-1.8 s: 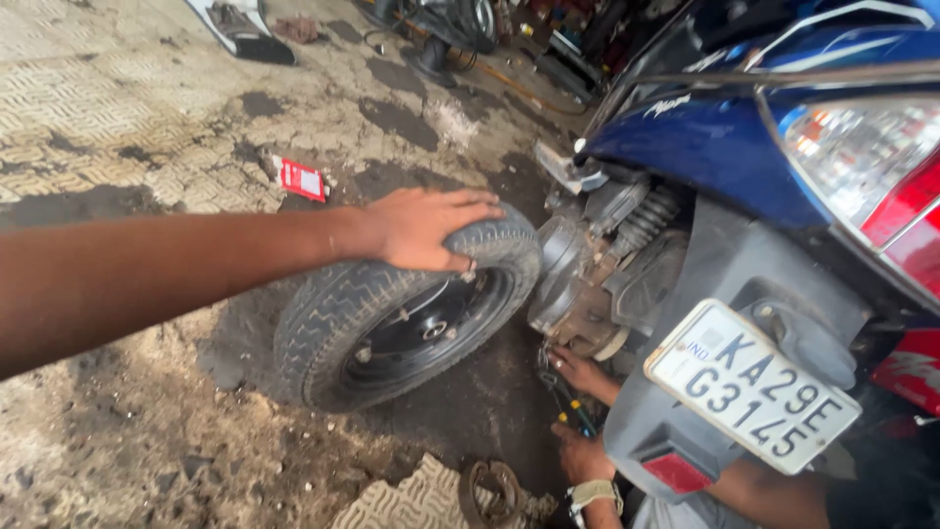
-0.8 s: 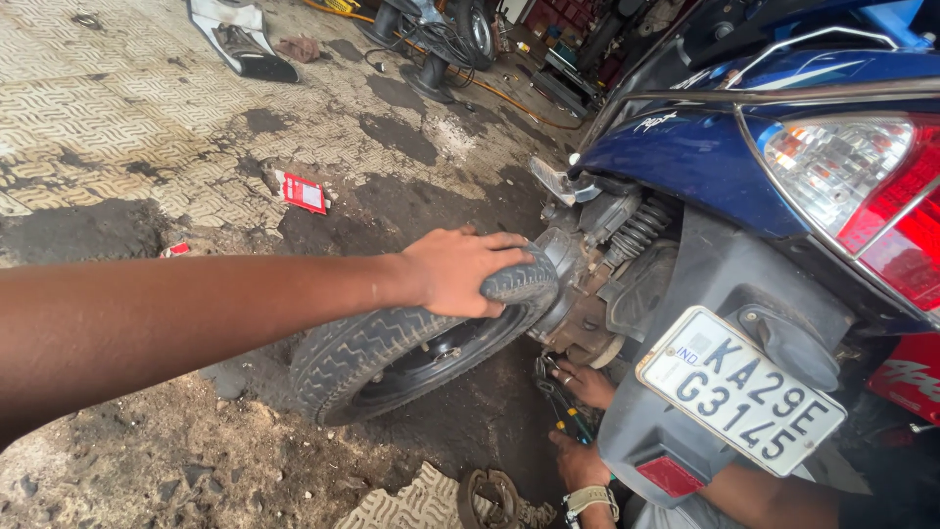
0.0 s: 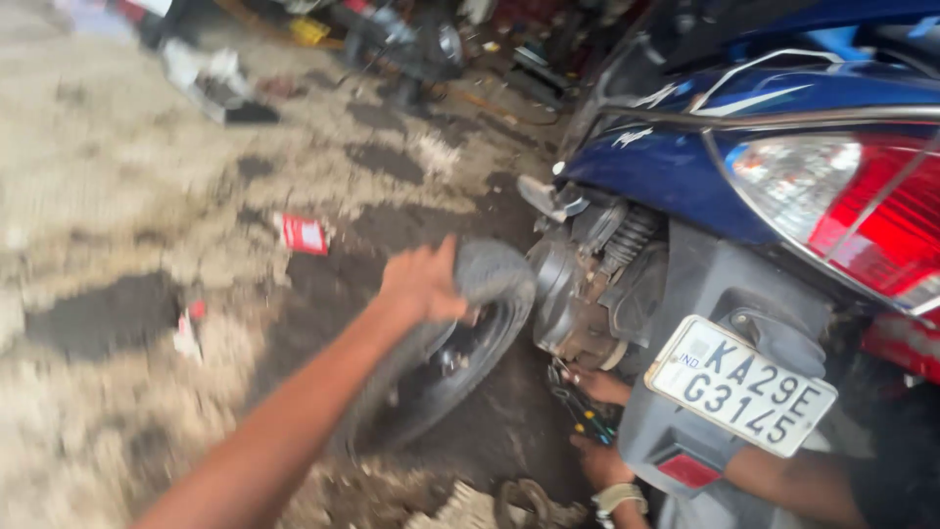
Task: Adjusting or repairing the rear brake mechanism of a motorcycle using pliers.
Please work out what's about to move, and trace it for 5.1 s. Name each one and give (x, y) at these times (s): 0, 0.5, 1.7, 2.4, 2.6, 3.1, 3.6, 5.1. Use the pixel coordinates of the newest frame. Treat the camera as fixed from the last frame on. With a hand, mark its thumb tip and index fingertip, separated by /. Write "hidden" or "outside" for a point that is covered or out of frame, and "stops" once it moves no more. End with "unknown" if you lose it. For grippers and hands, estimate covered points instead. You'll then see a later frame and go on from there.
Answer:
scooter wheel with black tyre: (438, 350) (401, 320) (328, 335) stops
left hand: (472, 320)/(447, 236) (417, 289)/(375, 236) (251, 345)/(196, 327) (578, 483)/(563, 476) (595, 467)/(591, 463) (589, 420)/(588, 410) (582, 416)/(583, 423) (567, 413)/(560, 421)
right hand: (577, 445)/(579, 426) (588, 465)/(586, 448) (601, 447)/(585, 443) (529, 461)/(537, 439) (541, 386)/(540, 366) (615, 420)/(612, 406) (584, 389)/(590, 372) (579, 356)/(579, 348)

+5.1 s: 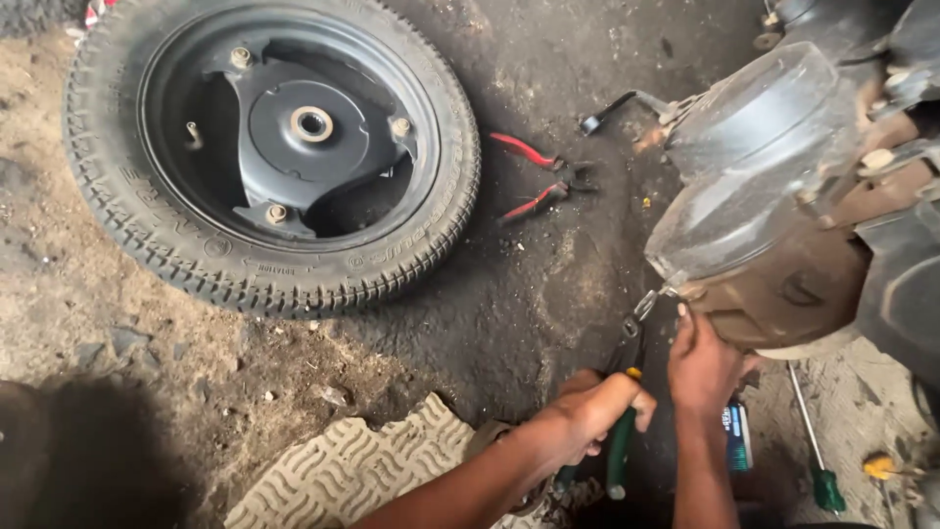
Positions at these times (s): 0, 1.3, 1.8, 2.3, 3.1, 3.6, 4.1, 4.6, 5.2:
small metal spanner: hidden hidden (629, 298) (683, 304) (680, 296) (689, 310) (669, 309) (639, 296) (647, 292)
left hand: (642, 414)/(622, 420) (641, 399)/(621, 399) (630, 386)/(610, 391) (622, 381)/(605, 384) (624, 379)/(603, 383) (624, 384)/(601, 383) (622, 384)/(599, 382) (621, 385)/(597, 383) (626, 388)/(606, 391)
right hand: (681, 320)/(686, 309) (682, 309)/(685, 302) (655, 317)/(639, 308) (677, 318)/(683, 307) (672, 300)/(673, 294) (696, 349)/(697, 336) (663, 314)/(667, 305) (660, 306)/(651, 289) (681, 310)/(657, 290)

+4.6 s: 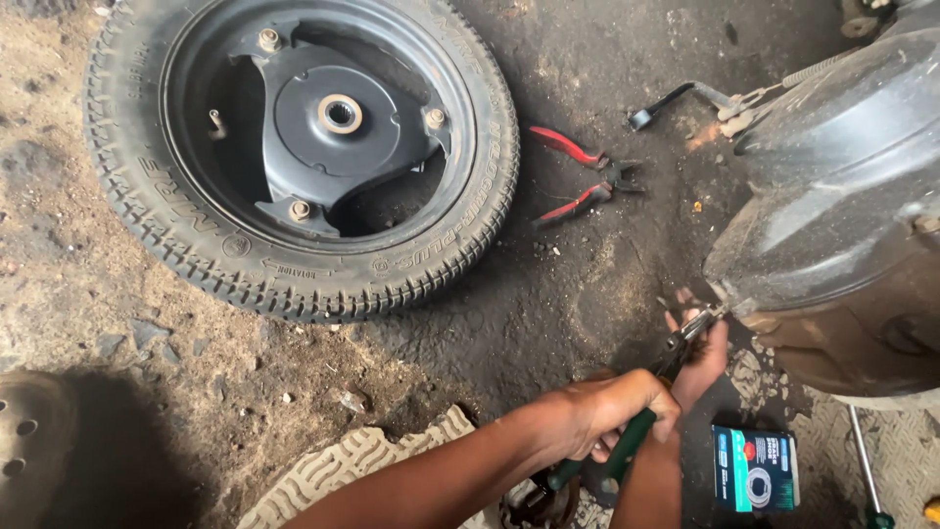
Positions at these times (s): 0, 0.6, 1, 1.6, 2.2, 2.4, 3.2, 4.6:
green-handled pliers: (649, 406) (649, 406) (649, 406) (649, 406) (649, 406) (649, 406) (649, 406) (637, 387)
small metal spanner: (684, 309) (693, 303) (709, 304) (721, 333) (735, 333) (725, 324) (695, 290) (713, 325)
left hand: (668, 425)/(639, 421) (673, 429)/(649, 430) (668, 425)/(641, 423) (669, 422)/(643, 423) (664, 416)/(634, 414) (662, 412)/(634, 410) (660, 413)/(632, 413) (652, 401)/(626, 390)
right hand: (709, 322)/(699, 302) (731, 325)/(704, 301) (700, 317)/(702, 307) (715, 328)/(714, 312) (722, 344)/(738, 328) (714, 323)/(713, 316) (708, 307)/(710, 290) (716, 337)/(708, 329)

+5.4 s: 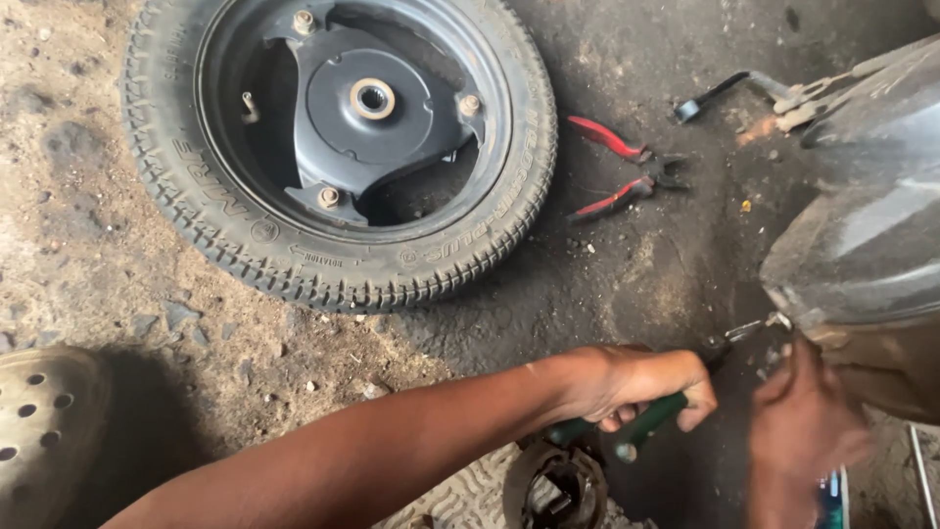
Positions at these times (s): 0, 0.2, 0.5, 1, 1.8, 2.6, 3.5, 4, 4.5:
small metal spanner: (796, 336) (803, 340) (772, 341) (731, 306) (733, 316) (776, 347) (732, 301) (781, 341) (820, 371)
right hand: (787, 362)/(800, 347) (792, 375)/(801, 355) (759, 348)/(766, 340) (747, 319)/(755, 309) (758, 330)/(765, 316) (764, 342)/(762, 345) (761, 322)/(756, 309) (759, 354)/(772, 338) (808, 387)/(810, 375)

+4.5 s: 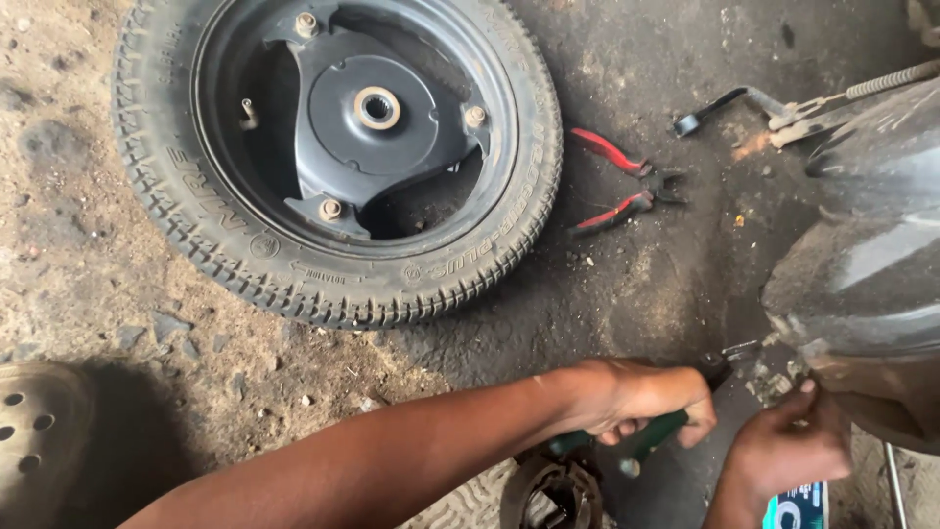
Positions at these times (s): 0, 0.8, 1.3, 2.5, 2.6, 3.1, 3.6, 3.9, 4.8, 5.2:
small metal spanner: (803, 378) (726, 320) (782, 357) (711, 328) (719, 325) (748, 306) hidden hidden (767, 358) (760, 341)
left hand: (698, 435)/(668, 423) (687, 435)/(660, 419) (696, 431)/(666, 420) (688, 435)/(659, 426) (694, 436)/(664, 429) (682, 439)/(655, 421) (699, 422)/(670, 431) (712, 417)/(685, 428) (692, 417)/(663, 424) (691, 415)/(663, 427)
right hand: (791, 393)/(793, 381) (746, 332)/(744, 323) (770, 370)/(770, 358) (765, 356)/(739, 331) (758, 352)/(741, 331) (770, 338)/(764, 326) (752, 375)/(765, 358) (787, 406)/(797, 401) (752, 361)/(760, 357) (735, 337)/(736, 337)

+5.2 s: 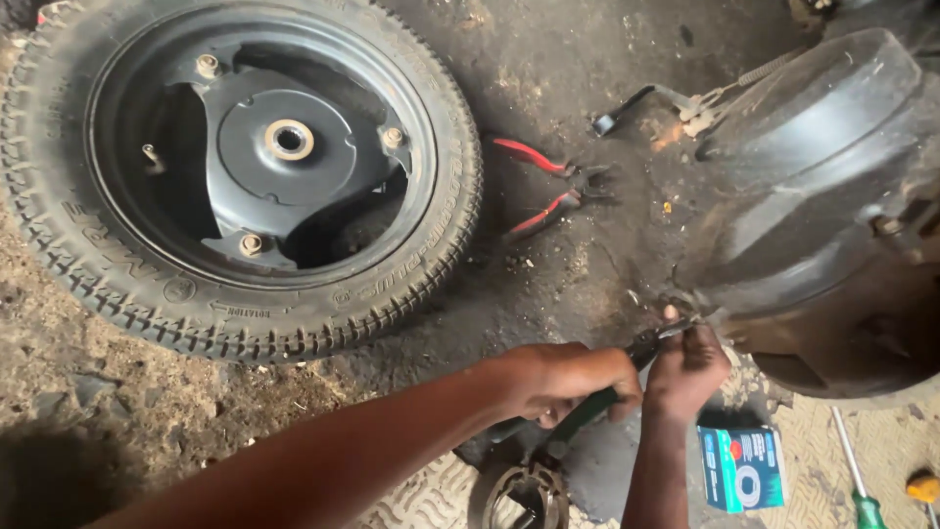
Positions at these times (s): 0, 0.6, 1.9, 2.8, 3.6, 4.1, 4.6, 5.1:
small metal spanner: (690, 320) (690, 333) (665, 305) (700, 323) (687, 323) (689, 328) (692, 335) (695, 342)
right hand: (668, 320)/(670, 319) (679, 329)/(682, 326) (667, 315)/(664, 299) (707, 353)/(705, 355) (679, 324)/(675, 319) (702, 358)/(707, 335) (689, 353)/(692, 352) (698, 376)/(683, 364)

